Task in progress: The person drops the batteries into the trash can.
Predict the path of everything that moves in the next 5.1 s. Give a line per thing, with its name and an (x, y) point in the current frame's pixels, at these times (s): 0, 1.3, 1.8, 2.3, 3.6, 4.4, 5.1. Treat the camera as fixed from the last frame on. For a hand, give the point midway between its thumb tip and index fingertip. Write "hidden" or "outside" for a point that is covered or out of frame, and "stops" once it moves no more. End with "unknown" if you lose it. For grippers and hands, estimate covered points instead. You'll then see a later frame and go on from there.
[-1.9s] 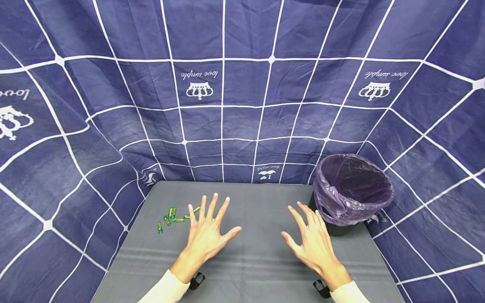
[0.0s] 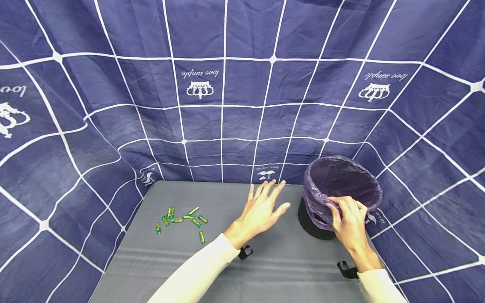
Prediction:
black trash can with purple liner: (339, 198) (296, 203) (280, 205) (265, 207) stops
left hand: (286, 194) (270, 201) (253, 206) (238, 213) (231, 211) (204, 226) (201, 243)
right hand: (328, 204) (292, 221) (276, 225) (263, 230) (279, 186) stops

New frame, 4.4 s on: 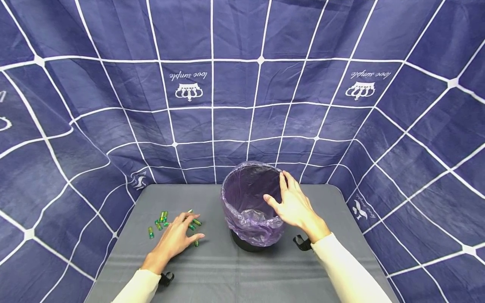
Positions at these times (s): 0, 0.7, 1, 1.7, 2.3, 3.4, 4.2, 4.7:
green and gold battery: (196, 242) (196, 242) (196, 239) (200, 227) (211, 191) (236, 174) hidden hidden
left hand: (197, 228) (195, 245) (195, 245) (197, 232) (209, 194) (237, 172) (224, 176) (209, 187)

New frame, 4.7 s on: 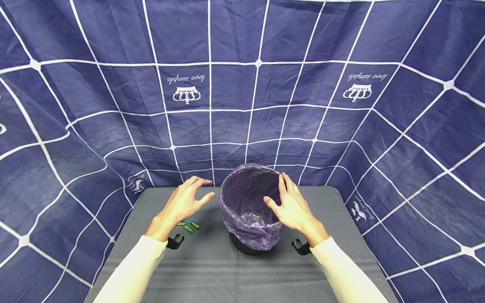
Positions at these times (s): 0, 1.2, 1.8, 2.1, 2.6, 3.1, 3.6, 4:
green and gold battery: (195, 226) (195, 226) (195, 226) (193, 225) (194, 226) (193, 225) (193, 221) (192, 210)
left hand: (208, 190) (193, 220) (192, 226) (192, 227) (192, 228) (192, 228) (190, 222) (190, 210)

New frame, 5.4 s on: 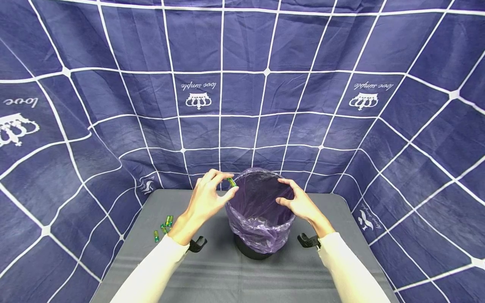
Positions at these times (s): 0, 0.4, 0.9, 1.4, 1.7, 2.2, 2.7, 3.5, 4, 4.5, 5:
green and gold battery: (232, 182) (242, 180) (250, 177) hidden hidden hidden hidden hidden hidden hidden hidden
left hand: (232, 184) (242, 183) (251, 178) (241, 181) (228, 184) (206, 198) (193, 215) (186, 237) (184, 242) stops

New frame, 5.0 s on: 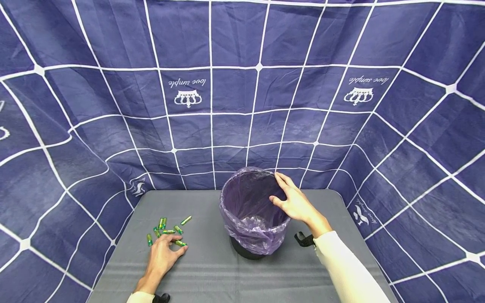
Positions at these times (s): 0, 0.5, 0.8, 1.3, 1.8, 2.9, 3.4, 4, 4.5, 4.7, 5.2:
green and gold battery: (180, 243) (186, 235) (192, 226) (198, 213) (204, 193) (237, 172) hidden hidden hidden hidden hidden
left hand: (179, 247) (185, 238) (190, 229) (195, 216) (202, 195) (236, 174) (236, 177) (216, 182) (194, 194) (185, 200) (164, 218)

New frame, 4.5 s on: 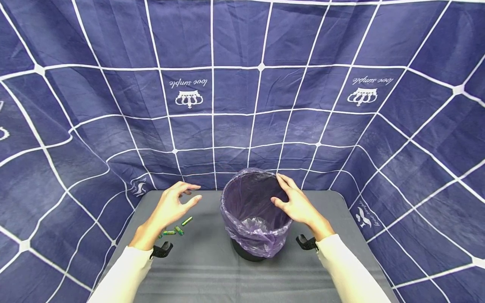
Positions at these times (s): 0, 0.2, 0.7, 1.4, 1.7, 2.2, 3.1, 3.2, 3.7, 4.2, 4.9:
green and gold battery: (150, 241) (150, 241) (150, 241) (150, 241) (150, 241) (149, 242) (149, 241) (149, 241) (155, 234) (167, 218) (195, 192)
left hand: (195, 195) (186, 201) (164, 219) (148, 242) (147, 244) (144, 246) (145, 245) (145, 245) (150, 237) (163, 219) (192, 194)

